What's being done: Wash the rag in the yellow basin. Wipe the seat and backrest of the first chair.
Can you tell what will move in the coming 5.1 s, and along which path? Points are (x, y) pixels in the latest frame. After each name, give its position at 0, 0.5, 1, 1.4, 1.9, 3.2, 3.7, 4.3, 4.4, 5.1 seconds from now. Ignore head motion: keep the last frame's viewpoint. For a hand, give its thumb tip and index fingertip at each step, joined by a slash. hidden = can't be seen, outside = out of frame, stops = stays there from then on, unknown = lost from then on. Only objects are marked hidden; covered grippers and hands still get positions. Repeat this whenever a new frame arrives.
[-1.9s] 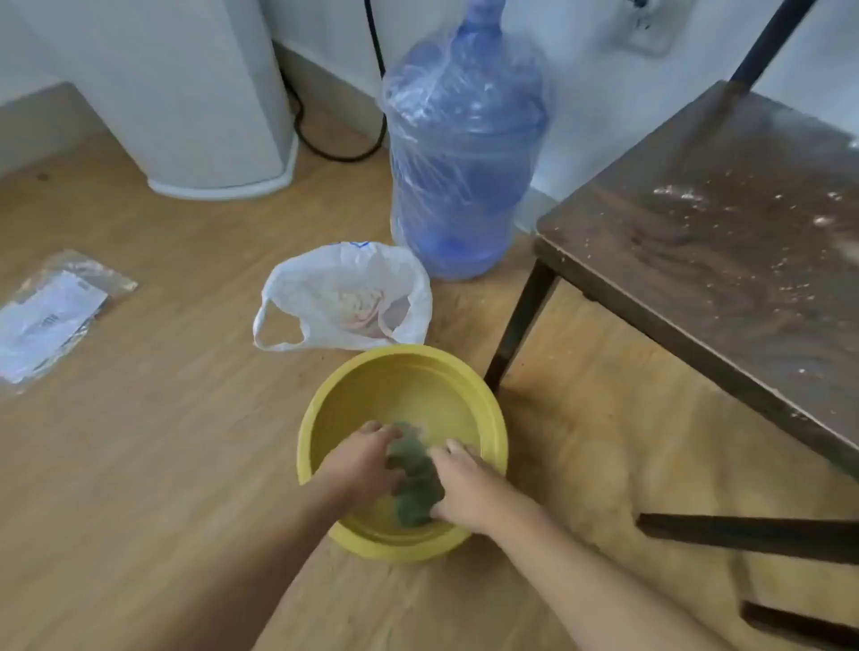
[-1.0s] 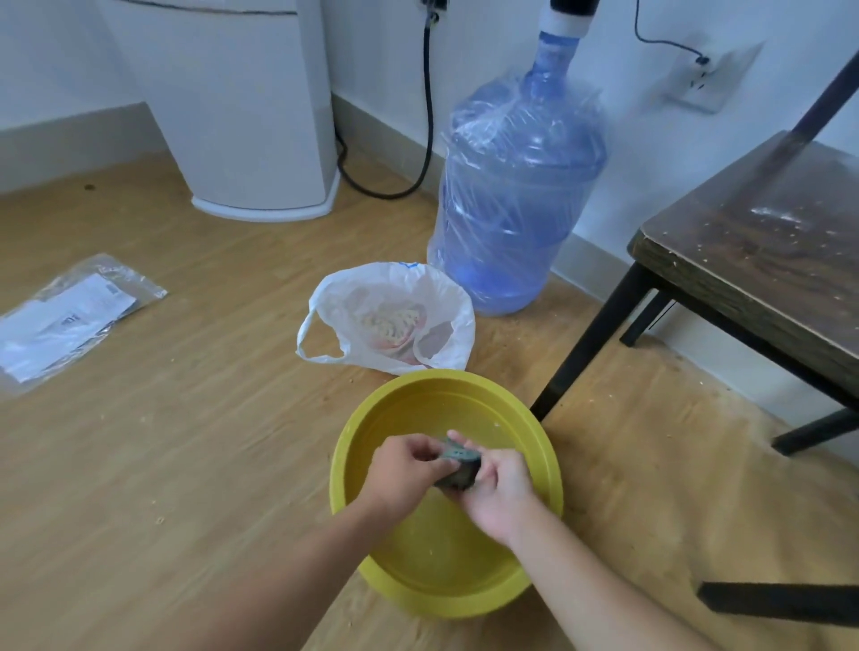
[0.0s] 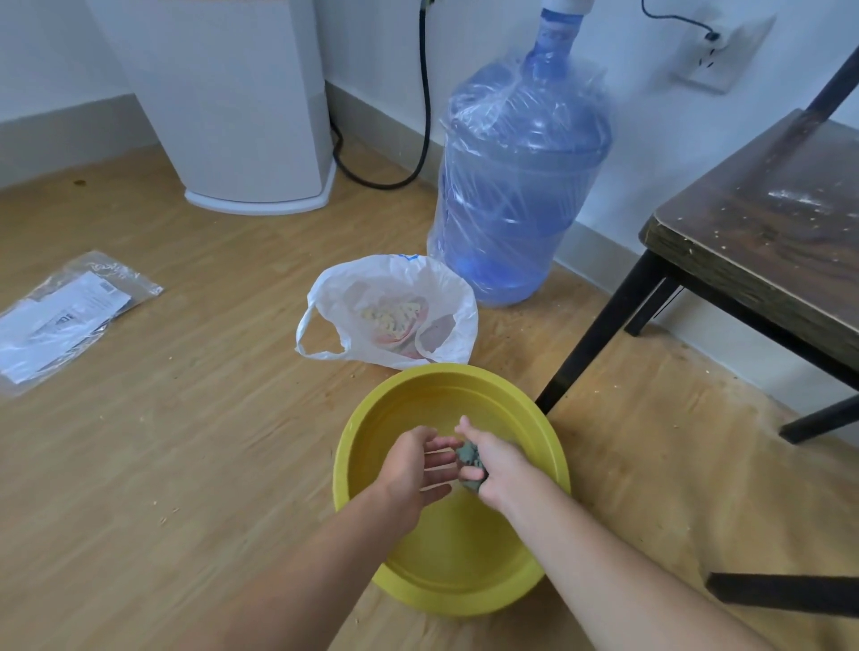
green rag: (470, 464) (473, 476) (501, 406) (729, 142) outside (784, 230) outside outside outside outside
left hand: (435, 438)/(456, 447) (445, 452)/(462, 466) (472, 369)/(468, 374) (731, 75)/(728, 112) (837, 215)/(790, 170) (674, 189)/(740, 119) (685, 210)/(750, 149) (698, 174)/(778, 116) (692, 181)/(761, 127) (804, 170)/(858, 113)
right hand: (455, 418)/(452, 436) (455, 423)/(459, 440) (494, 392)/(502, 369) (778, 89)/(768, 32) outside (840, 233)/(772, 203) outside outside outside outside

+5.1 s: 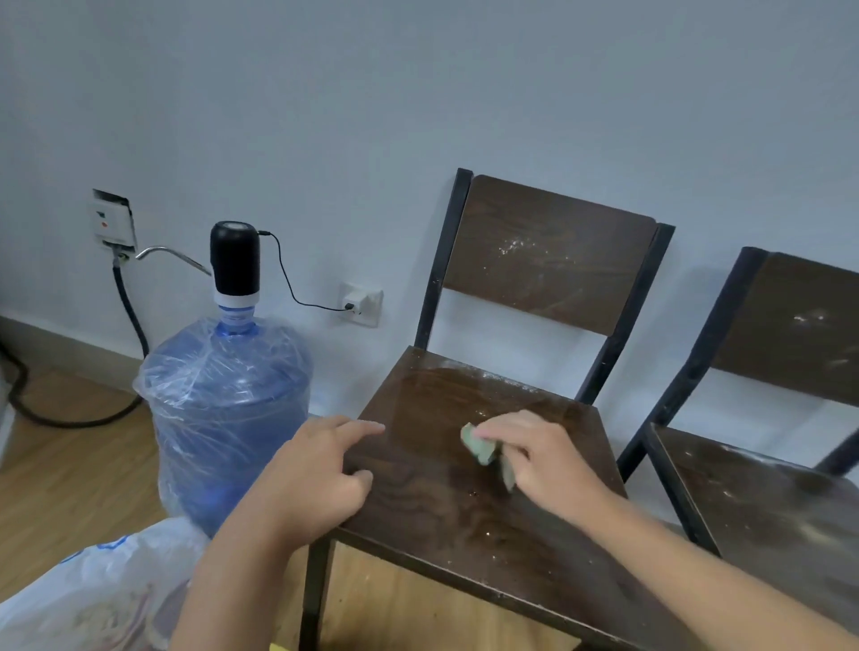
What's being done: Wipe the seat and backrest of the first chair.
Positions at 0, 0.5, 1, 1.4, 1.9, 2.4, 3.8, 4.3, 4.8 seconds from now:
green rag: (483, 447) (515, 551) (574, 425) (642, 634) (592, 446) (612, 462) (506, 465) (585, 436) (401, 367)
left hand: (366, 464)/(387, 417) (449, 477)/(468, 422) (466, 497)/(485, 443) (482, 492)/(503, 441) (455, 491)/(471, 440) (444, 498)/(460, 446) (395, 508)/(412, 447) (422, 470)/(399, 415) (413, 455)/(389, 398)
right hand: (511, 443)/(477, 433) (542, 552)/(504, 532) (592, 432)/(570, 417) (662, 617)/(617, 592) (599, 437)/(579, 427) (622, 447)/(597, 437) (526, 459)/(496, 459) (599, 424)/(581, 413) (414, 367)/(401, 361)

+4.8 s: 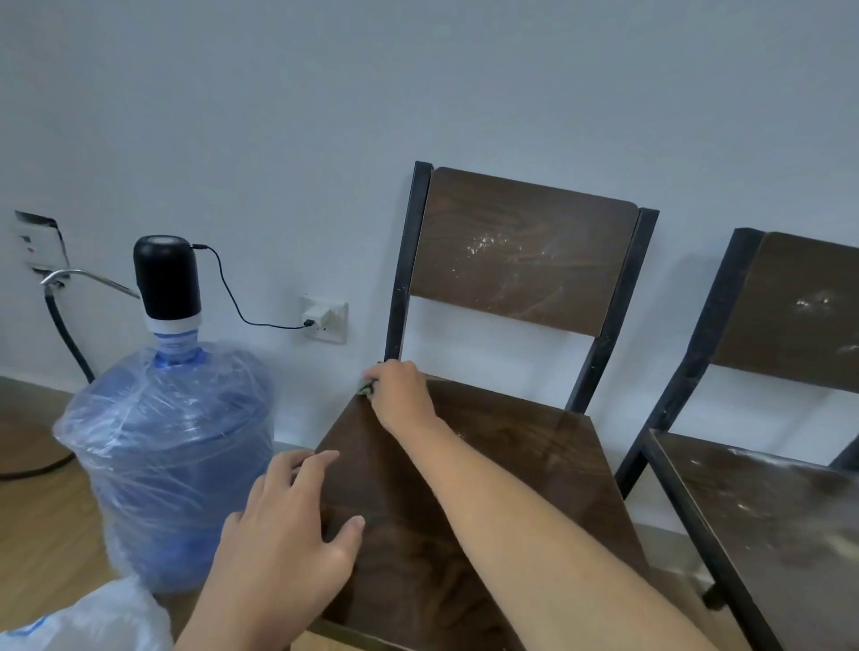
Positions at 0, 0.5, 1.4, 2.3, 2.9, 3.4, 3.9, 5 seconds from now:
green rag: (366, 389) (456, 380) outside (352, 521) (296, 485) (551, 510) outside (518, 208)
left hand: (369, 503)/(340, 433) (339, 515)/(316, 448) (258, 559)/(280, 455) (249, 555)/(276, 447) (187, 596)/(240, 474) (314, 548)/(335, 474) (348, 541)/(371, 467) (401, 253)/(407, 259)
right hand: (380, 388)/(366, 382) (466, 385)/(457, 379) (372, 625)/outside (372, 522)/(337, 513) (321, 473)/(285, 472) (566, 509)/(537, 498) outside (537, 233)/(517, 219)

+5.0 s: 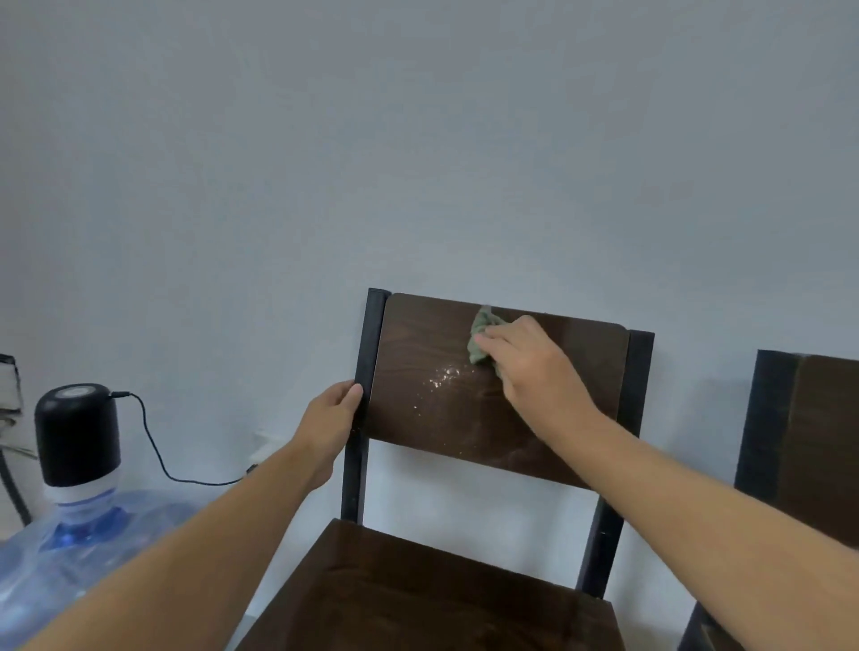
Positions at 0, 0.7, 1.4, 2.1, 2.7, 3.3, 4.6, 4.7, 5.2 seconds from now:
green rag: (483, 334) (446, 317) (446, 451) (525, 418) (574, 616) (379, 529) outside outside outside
left hand: (354, 386)/(366, 389) (354, 389)/(369, 395) (355, 393)/(370, 401) (353, 393)/(366, 396) (350, 408)/(357, 413) (203, 595)/(203, 616) outside outside outside
right hand: (508, 361)/(483, 346) (463, 343)/(447, 331) (478, 472)/(453, 459) (549, 440)/(531, 432) (588, 611)/(563, 597) (386, 528)/(378, 521) outside outside outside

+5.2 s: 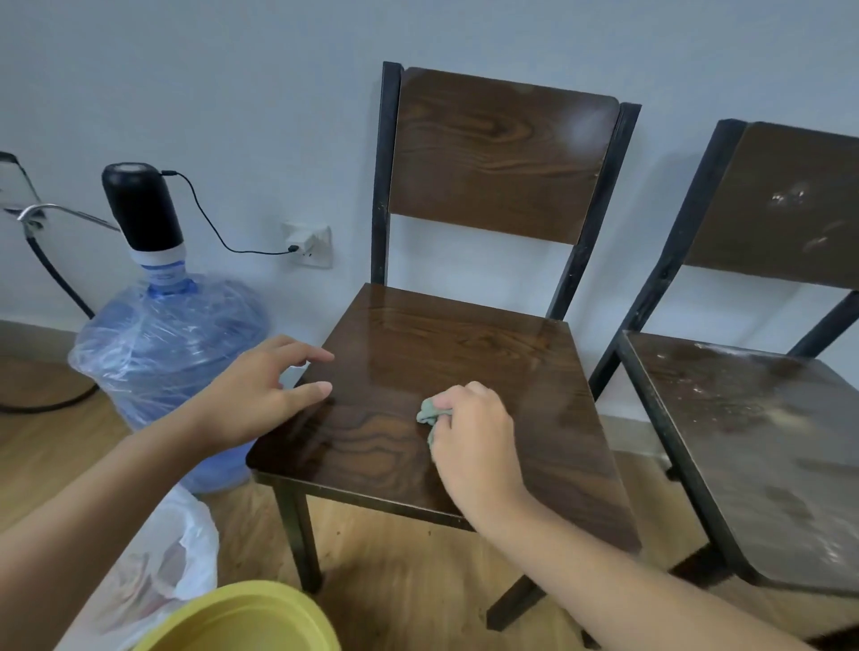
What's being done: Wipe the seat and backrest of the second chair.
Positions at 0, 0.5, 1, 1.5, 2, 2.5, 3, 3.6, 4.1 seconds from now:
green rag: (431, 417) (591, 414) outside (846, 501) (754, 532) outside (720, 468) outside (643, 385)
left hand: (329, 382)/(336, 360) (439, 369)/(453, 362) (744, 398)/(748, 377) (685, 399)/(702, 390) (696, 391)/(709, 388) (690, 395)/(697, 392) (671, 388)/(685, 391) (686, 388)/(703, 390) (652, 349)/(662, 353)
right hand: (446, 412)/(431, 398) (609, 404)/(588, 397) outside outside/(827, 494) (789, 553)/(748, 516) outside (743, 470)/(705, 449) outside (654, 389)/(644, 374)

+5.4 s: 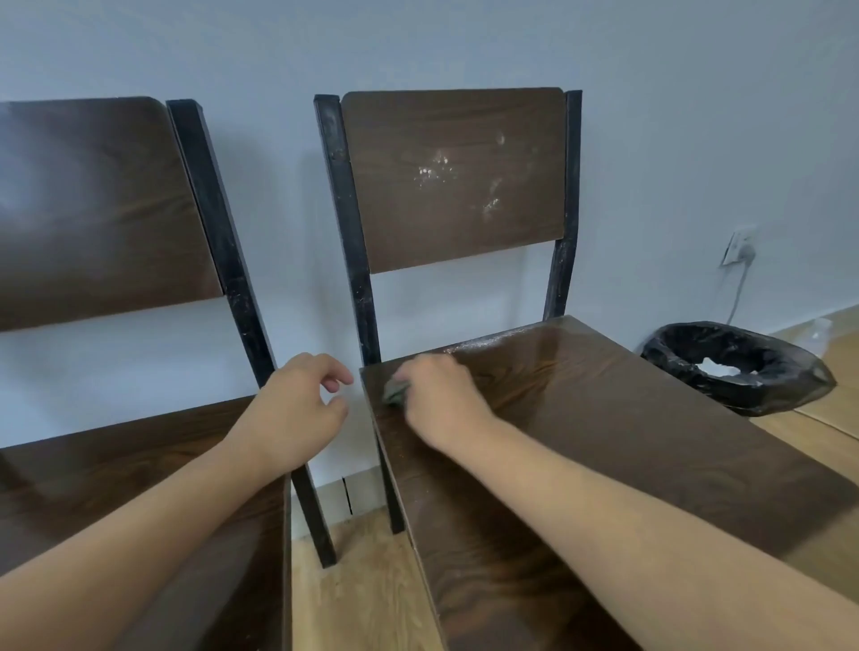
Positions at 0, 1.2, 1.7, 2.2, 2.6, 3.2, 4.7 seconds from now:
green rag: (396, 392) (583, 323) (506, 334) (437, 484) (443, 430) (544, 452) (789, 441)
left hand: (341, 394)/(354, 375) (361, 383)/(355, 344) (350, 384)/(347, 350) (348, 451)/(371, 432) (335, 465)/(362, 438) (334, 491)/(367, 452) (359, 488)/(380, 470)
right hand: (415, 397)/(393, 388) (598, 320)/(586, 318) (519, 334)/(509, 326) (436, 459)/(406, 453) (451, 411)/(429, 406) (574, 469)/(534, 444) (846, 452)/(808, 435)

